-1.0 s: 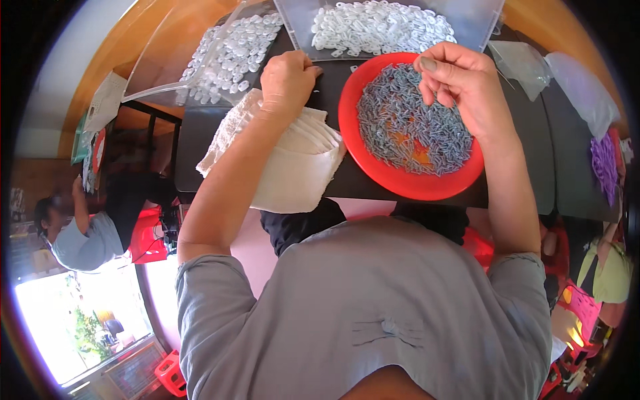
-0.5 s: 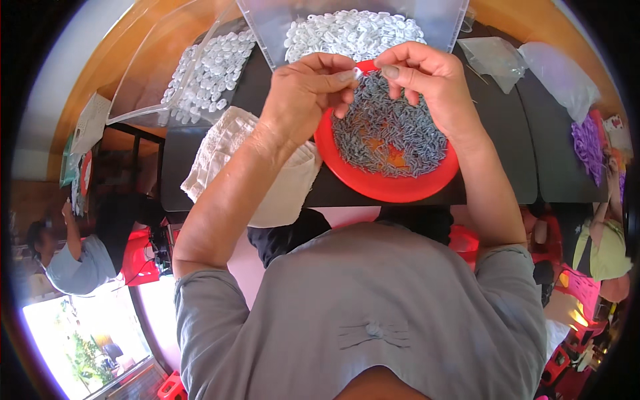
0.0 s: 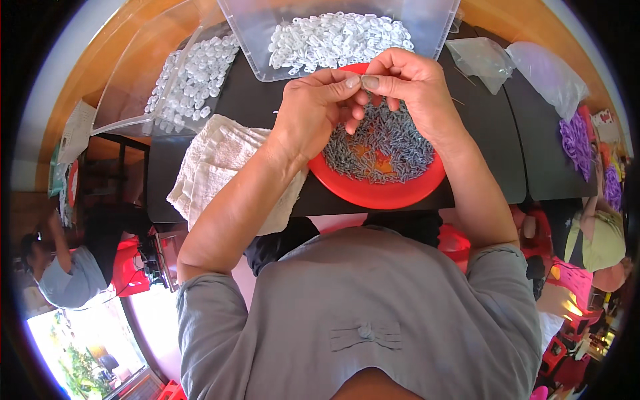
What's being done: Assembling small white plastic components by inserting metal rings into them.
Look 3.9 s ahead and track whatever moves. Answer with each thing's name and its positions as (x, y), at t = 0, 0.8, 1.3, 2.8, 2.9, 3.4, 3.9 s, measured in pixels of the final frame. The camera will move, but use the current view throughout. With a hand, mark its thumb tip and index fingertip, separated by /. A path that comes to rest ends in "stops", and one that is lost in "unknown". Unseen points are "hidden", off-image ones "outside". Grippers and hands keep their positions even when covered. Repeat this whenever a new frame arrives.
right hand: (371, 80)/(367, 78) (369, 87)/(361, 81) (365, 36)/(364, 32) (371, 80)/(365, 74) (371, 80)/(364, 75) (373, 79)/(373, 77) (372, 80)/(372, 77)

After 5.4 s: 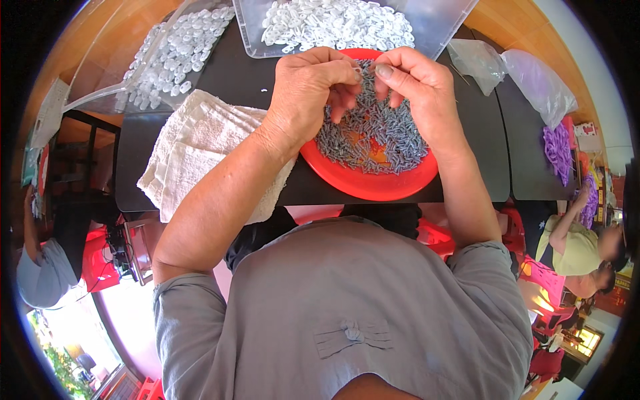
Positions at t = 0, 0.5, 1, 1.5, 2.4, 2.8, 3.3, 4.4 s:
small white plastic component: (357, 68) (354, 64) hidden hidden hidden hidden (373, 72) hidden
left hand: (354, 70)/(354, 76) (350, 64)/(351, 68) (364, 68)/(361, 72) (367, 64)/(365, 66) (365, 62)/(360, 62) (358, 88)/(359, 82) (368, 74)/(369, 77) (375, 77)/(376, 87)
right hand: (381, 68)/(373, 72) (392, 75)/(389, 66) (395, 87)/(396, 80) (386, 92)/(381, 82) (379, 95)/(365, 75) (385, 86)/(375, 69) (400, 77)/(391, 64) (387, 72)/(380, 57)

